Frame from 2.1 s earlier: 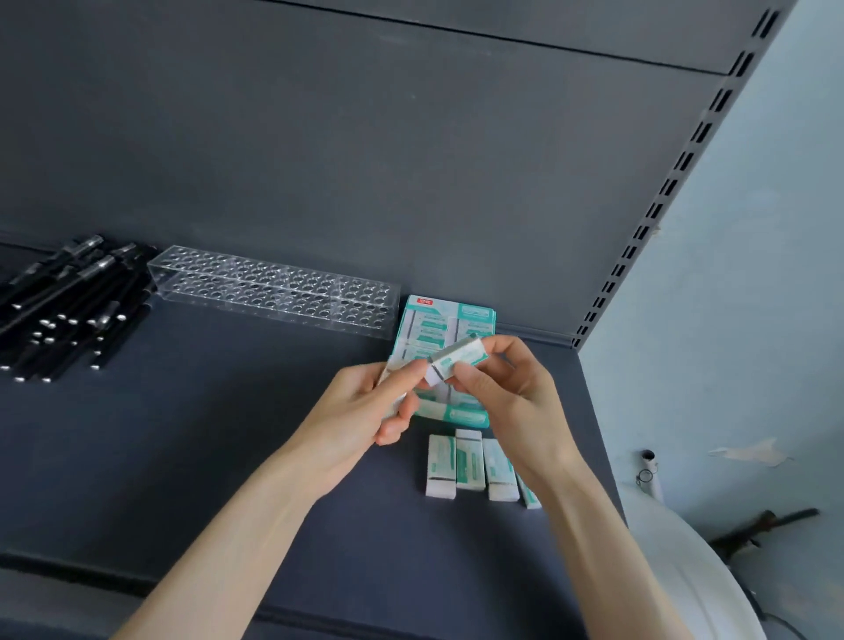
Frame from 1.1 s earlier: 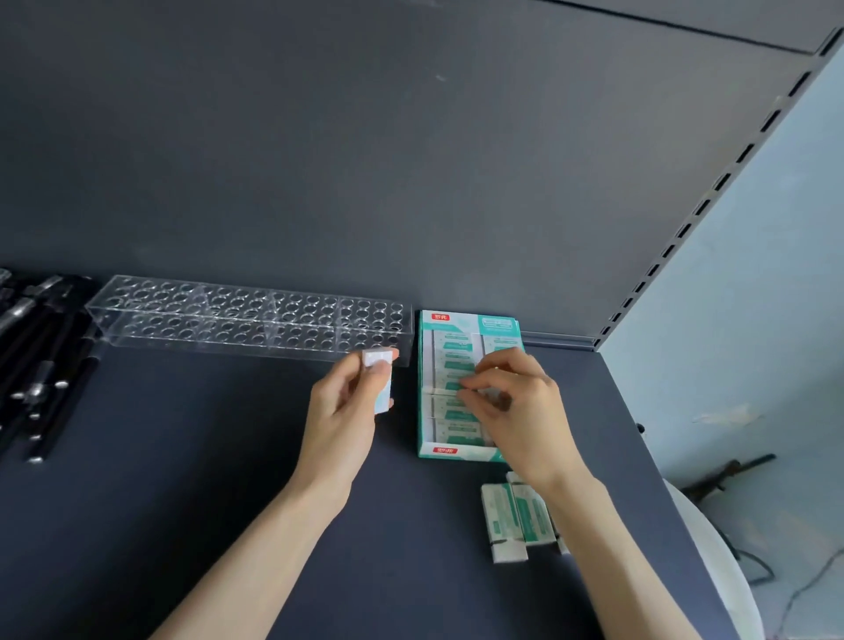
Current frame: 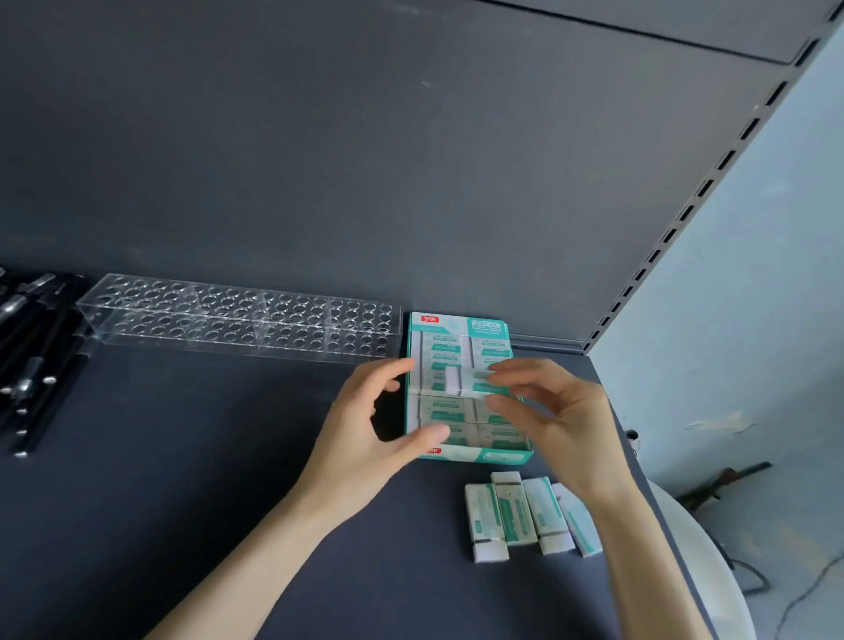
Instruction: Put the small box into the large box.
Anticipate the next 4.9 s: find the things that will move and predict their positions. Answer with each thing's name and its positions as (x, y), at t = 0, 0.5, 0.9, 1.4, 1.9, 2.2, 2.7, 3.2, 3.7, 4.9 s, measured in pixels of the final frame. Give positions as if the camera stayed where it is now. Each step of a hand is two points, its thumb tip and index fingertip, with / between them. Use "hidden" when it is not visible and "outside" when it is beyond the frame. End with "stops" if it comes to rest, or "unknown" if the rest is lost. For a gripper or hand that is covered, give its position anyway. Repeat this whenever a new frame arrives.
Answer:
small white and teal eraser box: (475, 383) (490, 388) (493, 387) stops
small white and teal eraser box: (485, 523) (485, 523) (485, 523) (485, 523) (486, 525) (485, 531) (449, 466) (393, 389) (372, 375) (441, 406)
small white and teal eraser box: (579, 520) (579, 520) (579, 520) (579, 520) (586, 513) (622, 522) (524, 460) (454, 400) (444, 402) hidden
left hand: (446, 428)/(427, 361) (458, 440)/(415, 357) (458, 440)/(420, 358) (470, 502)/(439, 472) (503, 527)/(479, 484) (486, 530)/(489, 516) (492, 453)/(496, 473) (432, 409)/(428, 395) (377, 376)/(388, 375) (437, 403)/(438, 371)
right hand: (487, 402)/(488, 386) (503, 396)/(494, 387) (502, 388)/(493, 378) (561, 481)/(563, 457) (569, 514)/(573, 486) (601, 511)/(609, 507) (520, 478)/(527, 447) (467, 416)/(472, 395) (450, 406)/(458, 396) (471, 390)/(460, 386)

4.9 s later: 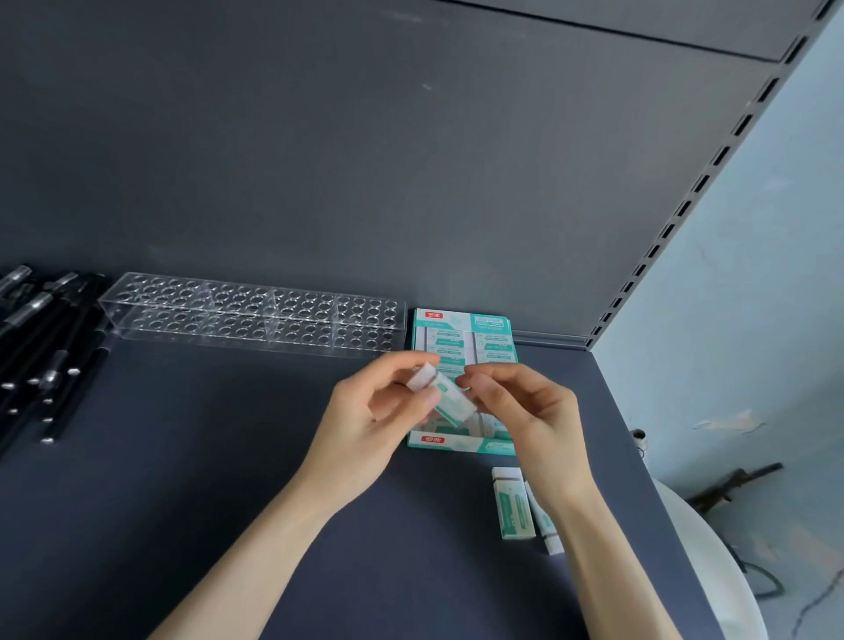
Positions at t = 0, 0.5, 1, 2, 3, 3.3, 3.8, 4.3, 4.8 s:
small white and teal eraser box: (443, 395) (457, 389) (502, 403) stops
small white and teal eraser box: (513, 504) (513, 504) (513, 504) (513, 504) (472, 537) (437, 525) (381, 407) (397, 388) (457, 409)
small white and teal eraser box: (545, 521) (545, 521) (545, 521) (545, 521) (578, 512) (521, 454) (456, 415) (449, 418) (449, 419)
left hand: (439, 391)/(440, 361) (440, 406)/(439, 373) (465, 434)/(430, 358) (497, 513)/(471, 472) (480, 513)/(475, 502) (482, 445)/(491, 474) (375, 376)/(385, 369) (385, 374)/(381, 367) (431, 401)/(431, 394)
right hand: (473, 379)/(462, 376) (472, 408)/(474, 389) (514, 414)/(508, 401) (537, 493)/(538, 450) (590, 506)/(593, 483) (521, 469)/(528, 447) (462, 422)/(470, 408) (454, 433)/(451, 414) (466, 426)/(472, 389)

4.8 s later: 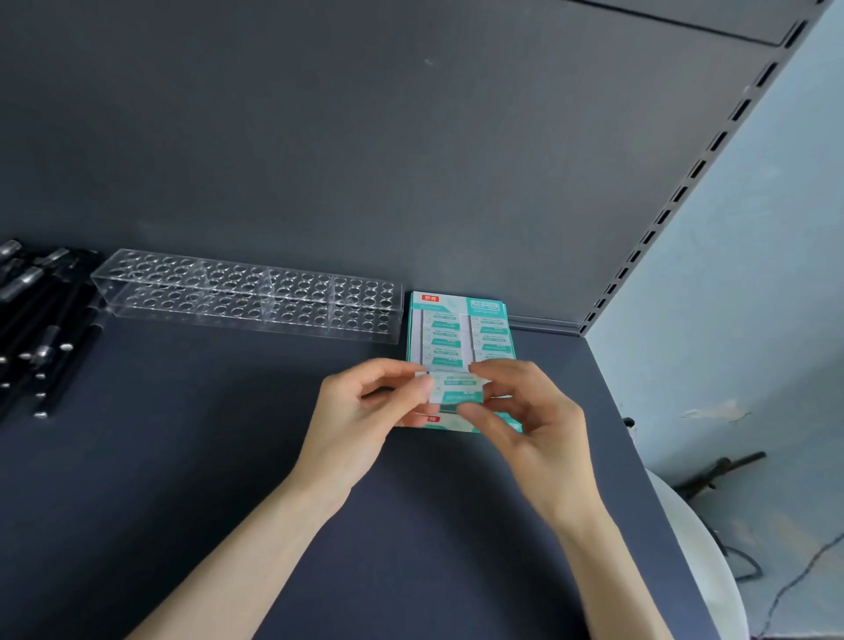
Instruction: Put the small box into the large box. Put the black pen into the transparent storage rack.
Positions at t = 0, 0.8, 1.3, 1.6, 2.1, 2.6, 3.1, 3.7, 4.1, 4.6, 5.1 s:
small white and teal eraser box: (452, 388) (502, 407) (502, 407) (502, 407) hidden hidden hidden hidden hidden hidden hidden
black pen: hidden hidden hidden hidden hidden hidden hidden outside outside (29, 306) (78, 187)
black pen: hidden hidden hidden hidden hidden hidden hidden outside outside outside (12, 295)
left hand: (427, 380)/(427, 373) (447, 407)/(410, 339) (446, 411)/(416, 343) (413, 408)/(395, 361) (50, 535)/(49, 521) outside outside outside outside (10, 363)/outside (5, 255)/(39, 286)
right hand: (461, 405)/(468, 369) (503, 426)/(498, 401) (503, 422)/(495, 404) (491, 422)/(490, 394) (189, 496)/(184, 482) outside outside outside outside (55, 276)/(72, 266) (124, 174)/(106, 118)

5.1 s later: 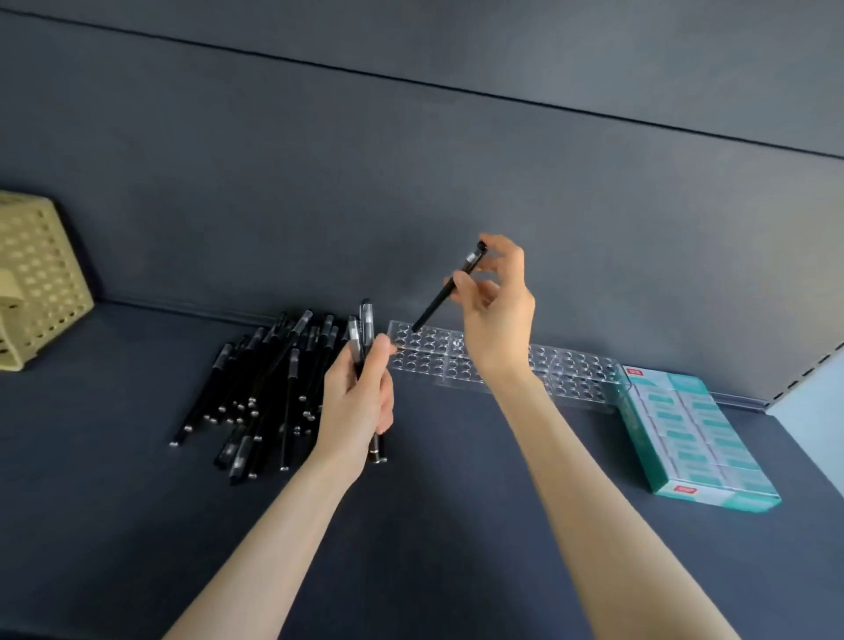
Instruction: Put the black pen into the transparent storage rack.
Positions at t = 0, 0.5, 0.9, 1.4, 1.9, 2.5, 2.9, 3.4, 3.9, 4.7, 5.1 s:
black pen: (448, 288) (411, 295) (408, 305) (409, 297) stops
black pen: (369, 363) (368, 367) (374, 363) (416, 367) (457, 289) (426, 301) stops
black pen: (359, 372) (359, 382) (366, 385) (395, 392) (358, 355) (358, 343) (374, 340) (422, 355) (468, 299) (440, 305) (440, 308)
left hand: (382, 334)/(394, 358) (366, 339)/(387, 351) (379, 341)/(397, 346) (427, 369)/(440, 378) (371, 321)/(388, 338) (366, 327)/(385, 321) (382, 337)/(400, 337) (426, 366)/(439, 371) (416, 347)/(394, 317) stops
right hand: (462, 275)/(477, 240) (415, 283)/(418, 251) (412, 294)/(413, 263) (420, 333)/(428, 306) (475, 264)/(495, 237) (432, 285)/(436, 258) (435, 293)/(439, 264) (437, 322)/(446, 298) (478, 273)/(499, 239) (444, 291)/(451, 265) (451, 300)/(452, 271)

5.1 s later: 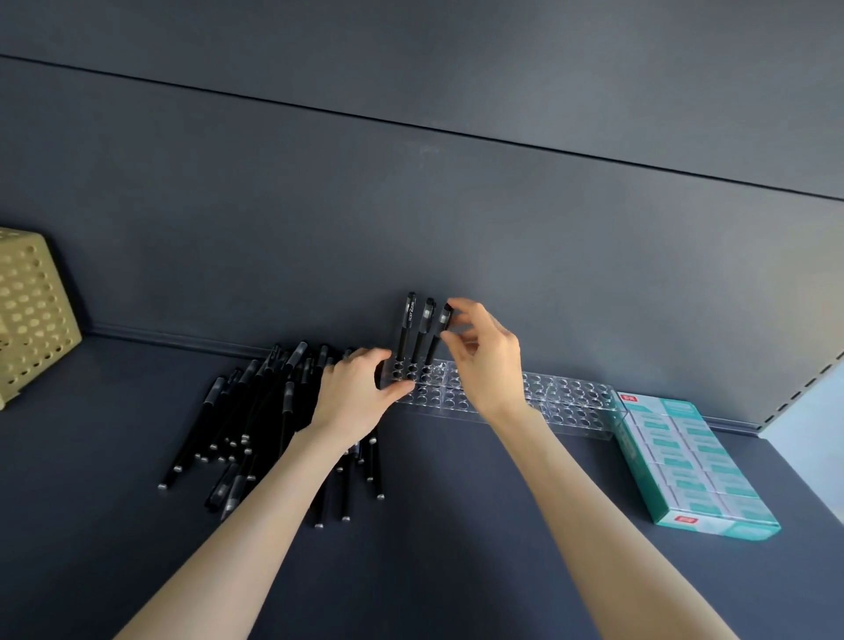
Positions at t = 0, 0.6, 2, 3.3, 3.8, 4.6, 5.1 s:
black pen: hidden hidden (262, 401) (498, 354) (467, 321) (449, 339) (459, 338)
black pen: hidden hidden (216, 372) (405, 383) (397, 393) (401, 395) (433, 391)
black pen: hidden hidden (192, 390) (395, 402) (388, 410) (389, 415) (411, 421)
left hand: (413, 378)/(389, 348) (239, 415)/(228, 405) (205, 369)/(216, 364) (415, 378)/(424, 386) (408, 373)/(420, 385) (411, 375)/(426, 386) (447, 398)/(445, 408)
right hand: (448, 331)/(448, 302) (329, 403)/(324, 399) (277, 357)/(283, 368) (511, 321)/(537, 295) (481, 302)/(492, 269) (461, 324)/(457, 300) (447, 358)/(454, 340)

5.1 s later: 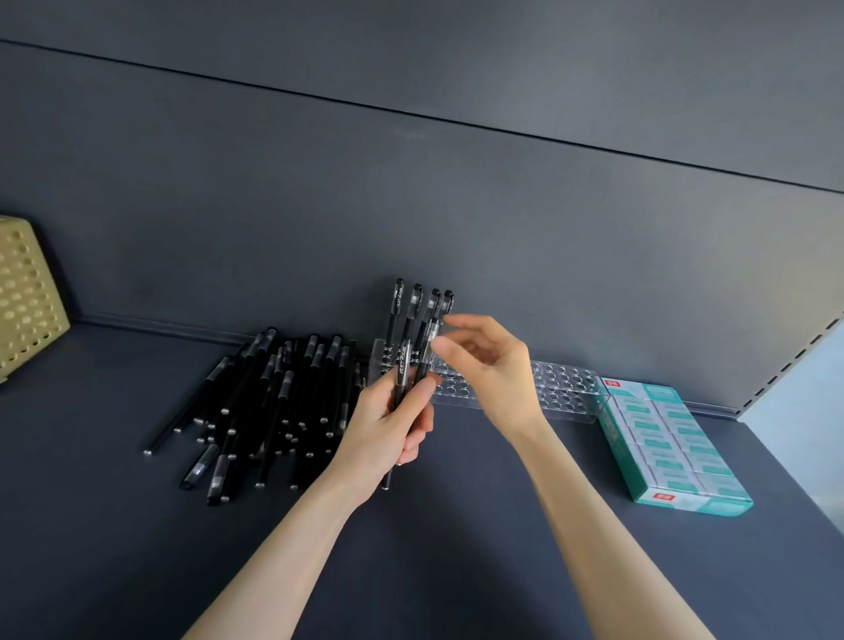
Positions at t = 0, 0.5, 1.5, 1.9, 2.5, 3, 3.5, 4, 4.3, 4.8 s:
black pen: (419, 373) (459, 350) (454, 321) stops
black pen: (398, 402) (404, 410) (408, 389) (417, 383) (470, 363) (487, 311) (467, 329) stops
left hand: (433, 379)/(431, 391) (432, 376)/(443, 390) (414, 382)/(433, 373) (418, 383)/(434, 381) (429, 386)/(432, 374) (426, 363)/(377, 334) (421, 361)/(377, 336) (402, 359)/(375, 339) (291, 380)/(281, 371) (240, 383)/(217, 370)
right hand: (433, 340)/(440, 323) (468, 327)/(480, 297) (464, 308)/(465, 284) (473, 317)/(476, 298) (486, 328)/(504, 304) (499, 286)/(512, 265) (479, 313)/(480, 295) (480, 324)/(484, 305) (387, 358)/(384, 354) (275, 373)/(312, 352)

